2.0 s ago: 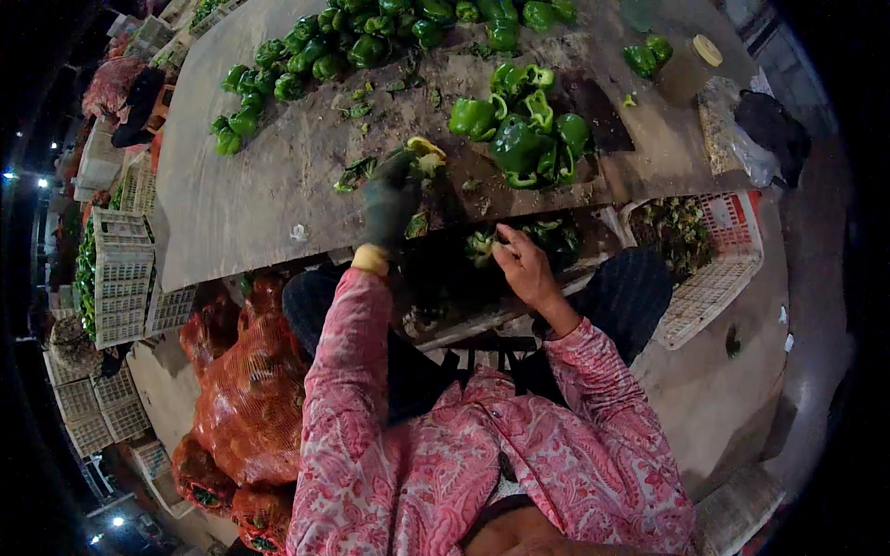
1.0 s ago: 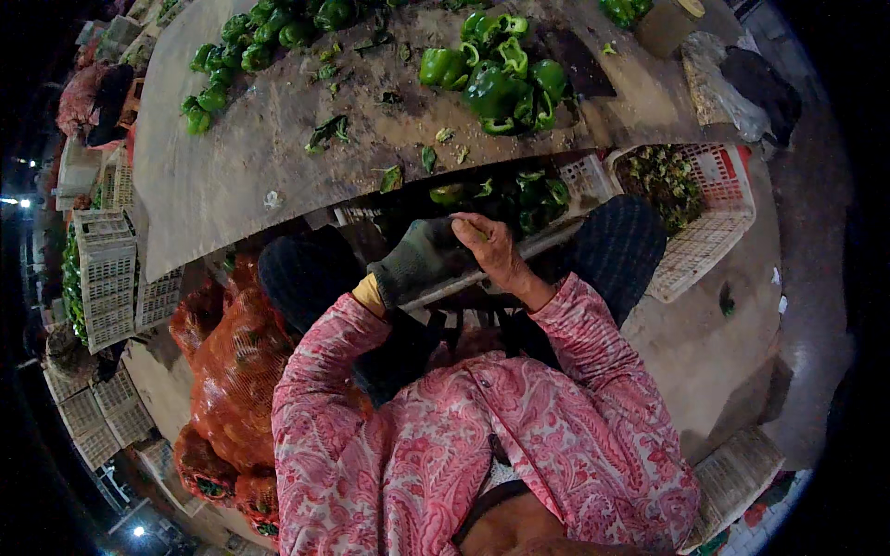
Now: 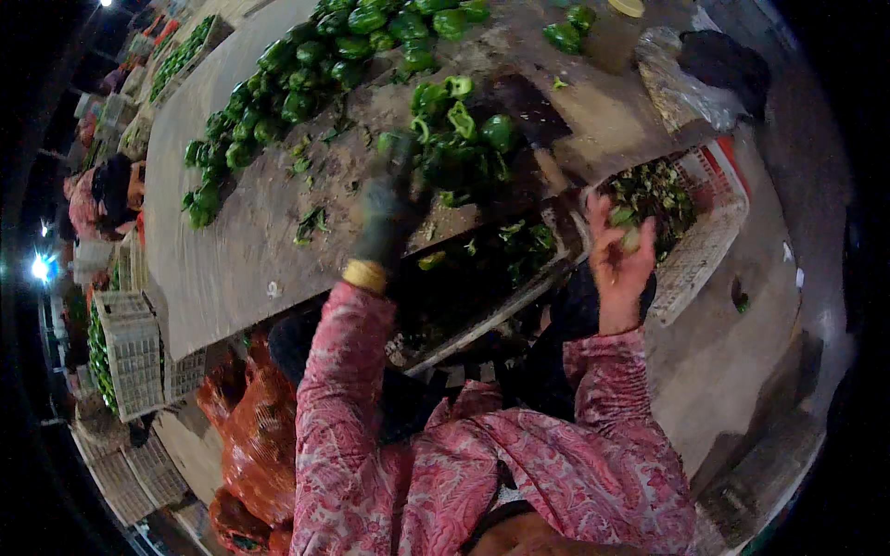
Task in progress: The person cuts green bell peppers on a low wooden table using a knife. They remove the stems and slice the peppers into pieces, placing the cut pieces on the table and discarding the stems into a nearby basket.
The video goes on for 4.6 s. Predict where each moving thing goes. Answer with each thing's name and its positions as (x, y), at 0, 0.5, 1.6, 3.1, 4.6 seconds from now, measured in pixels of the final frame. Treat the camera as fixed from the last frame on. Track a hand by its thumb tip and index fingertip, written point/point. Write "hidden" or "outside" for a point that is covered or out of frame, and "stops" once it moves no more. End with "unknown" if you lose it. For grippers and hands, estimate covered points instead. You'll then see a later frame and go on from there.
green bell pepper: (394, 145) (350, 173) (410, 264) (456, 292) (454, 346)
left hand: (430, 179)/(412, 136) (359, 176)/(356, 166) (433, 270)/(437, 236) (477, 358)/(468, 301) (457, 338)/(455, 315)
right hand: (650, 215)/(612, 197) (530, 235)/(509, 235) (436, 284)/(424, 263) (439, 308)/(422, 305) (444, 320)/(439, 319)

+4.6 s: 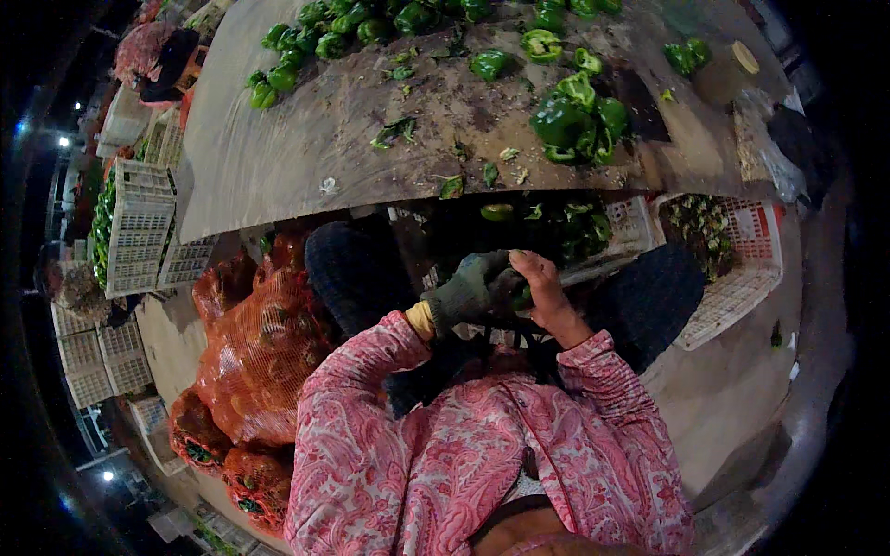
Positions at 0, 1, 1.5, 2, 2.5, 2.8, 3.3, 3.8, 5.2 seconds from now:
green bell pepper: (515, 292) (509, 283) (510, 246) (506, 244) (510, 242) (530, 233) stops
left hand: (521, 284)/(522, 262) (503, 277)/(511, 263) (515, 267)/(523, 252) (501, 265)/(500, 246) (517, 264)/(520, 249) (523, 255)/(523, 239) (528, 242)/(537, 226) (533, 246)/(534, 237) (529, 252)/(529, 242)
right hand: (515, 262)/(505, 261) (497, 270)/(483, 257) (494, 247)/(499, 238) (502, 236)/(497, 233) (511, 231)/(495, 234) (523, 223)/(509, 221) (524, 229)/(521, 214) (535, 220)/(519, 216) (528, 231)/(514, 221)

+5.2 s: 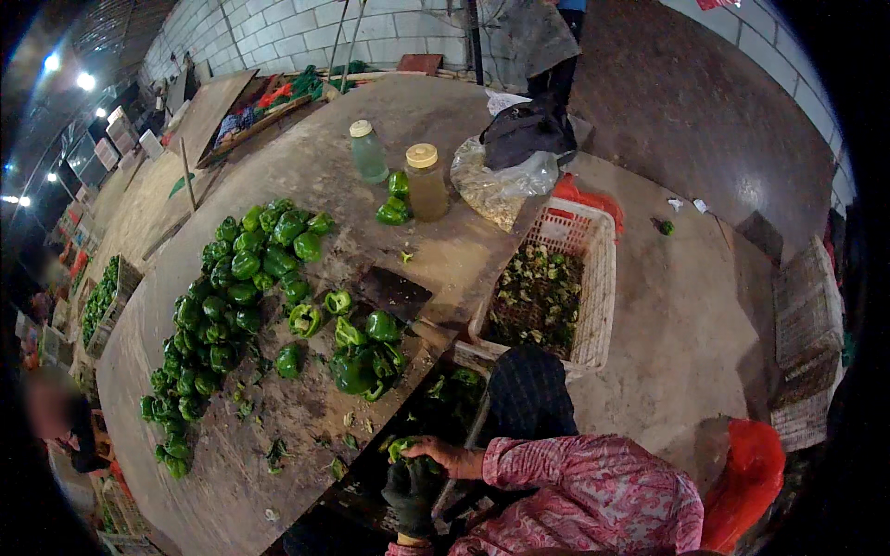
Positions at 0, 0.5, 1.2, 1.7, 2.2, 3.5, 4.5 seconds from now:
gray cutting board: (545, 31) (545, 31) (545, 31) (545, 31) (545, 31) (628, 158) (650, 177)
green bell pepper: (405, 450) (404, 455) (398, 462) (398, 452) (412, 457) (355, 465) (377, 470)
left hand: (417, 465)/(413, 458) (413, 461)/(412, 452) (401, 467)/(403, 462) (404, 468)/(405, 460) (425, 478)/(414, 465) (374, 468)/(358, 450) (371, 482)/(379, 466)
right hand: (406, 452)/(393, 453) (400, 454)/(389, 450) (407, 480)/(387, 464) (396, 451)/(381, 447) (410, 462)/(392, 454) (656, 247)/(654, 235) (648, 230)/(642, 227)

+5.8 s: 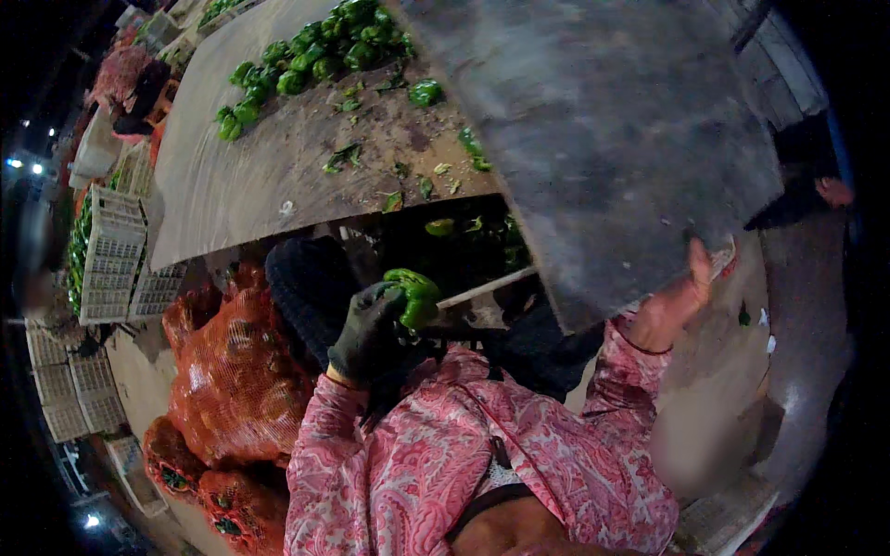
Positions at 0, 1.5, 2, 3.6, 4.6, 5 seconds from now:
gray cutting board: (598, 146) (345, 175) (338, 178) (355, 158) stops
green bell pepper: (413, 297) (382, 321) (373, 321) (383, 256) (410, 209) (397, 250)
green pepper half: (426, 93) (426, 93) (426, 93) (433, 68) (450, 30) (450, 30)
left hand: (407, 295)/(421, 291) (371, 321)/(386, 317) (358, 318)/(376, 318) (366, 257)/(380, 255) (400, 208)/(410, 201) (386, 252)/(394, 246)
right hand: (692, 242)/(694, 206) (434, 215)/(432, 215) (427, 202)/(431, 208) (421, 81)/(438, 67) (459, 88)/(461, 73) (422, 231)/(419, 201)

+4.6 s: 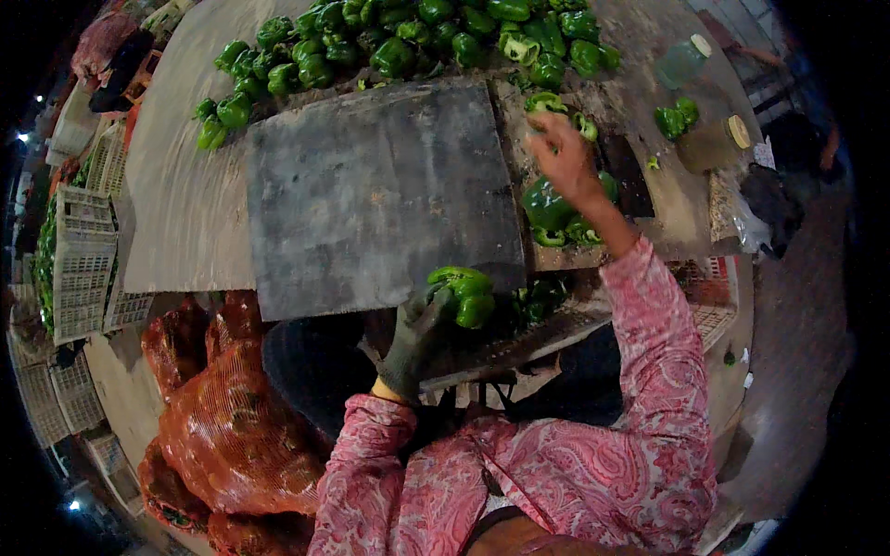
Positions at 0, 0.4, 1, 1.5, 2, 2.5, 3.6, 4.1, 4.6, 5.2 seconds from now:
gray cutting board: (382, 197) (382, 197) (373, 202) (395, 198) (420, 206) stops
green bell pepper: (463, 296) (445, 344) (404, 356) (415, 343) (467, 341) (504, 331) (502, 333) (497, 342) (569, 337) hidden
large dark green bell pepper: (548, 203) (548, 203) (548, 203) (548, 203) (548, 203) (548, 203) (548, 203) (548, 203) (548, 203) (573, 197)
left hand: (453, 297)/(461, 281) (434, 349)/(439, 336) (389, 357)/(401, 342) (397, 342)/(422, 328) (479, 371)/(466, 349) (510, 356)/(511, 339) (503, 360)/(501, 335) (472, 354)/(485, 338) (561, 373)/(574, 327) (583, 220)/(575, 173)
right hand: (530, 136)/(532, 114) (475, 324)/(475, 287) (476, 274)/(460, 259) (495, 285)/(487, 266) (473, 338)/(461, 321) (520, 319)/(494, 318) (521, 327)/(499, 319) (519, 316)/(495, 310) (591, 335)/(583, 311) (643, 296)/(630, 272)

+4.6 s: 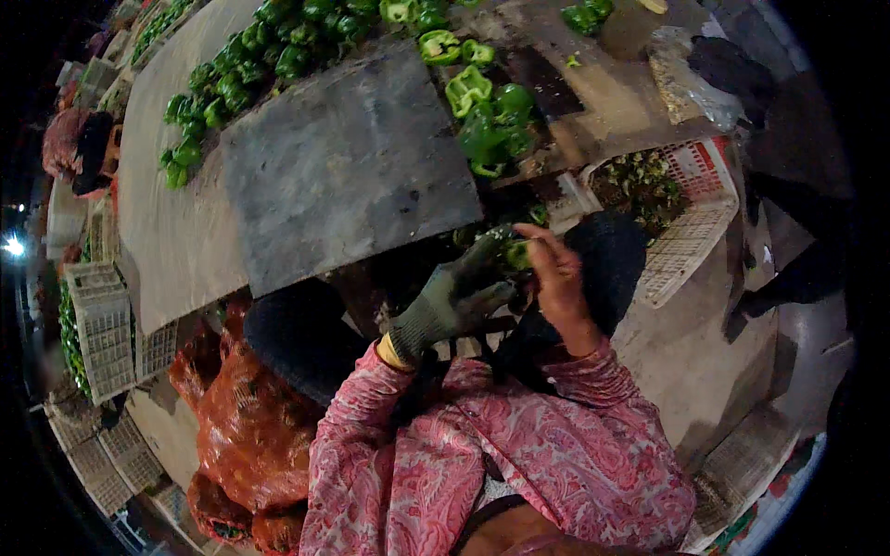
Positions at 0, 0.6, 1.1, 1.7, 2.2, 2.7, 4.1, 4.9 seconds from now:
large dark green bell pepper: (484, 138) (476, 116) (410, 236) (402, 264) (404, 267) (415, 280) (418, 250) (460, 280)
left hand: (503, 290)/(504, 238) (490, 133)/(470, 94) (417, 256)/(407, 211) (413, 282)/(395, 232) (403, 263)/(402, 228) (424, 284)/(411, 242) (370, 232)/(395, 214) (463, 276)/(460, 233)
right hand: (532, 244)/(521, 223) (572, 185)/(559, 168) (424, 258)/(424, 202) (416, 275)/(398, 242) (412, 273)/(401, 241) (416, 268)/(409, 242) (434, 212)/(431, 207) (453, 237)/(456, 244)

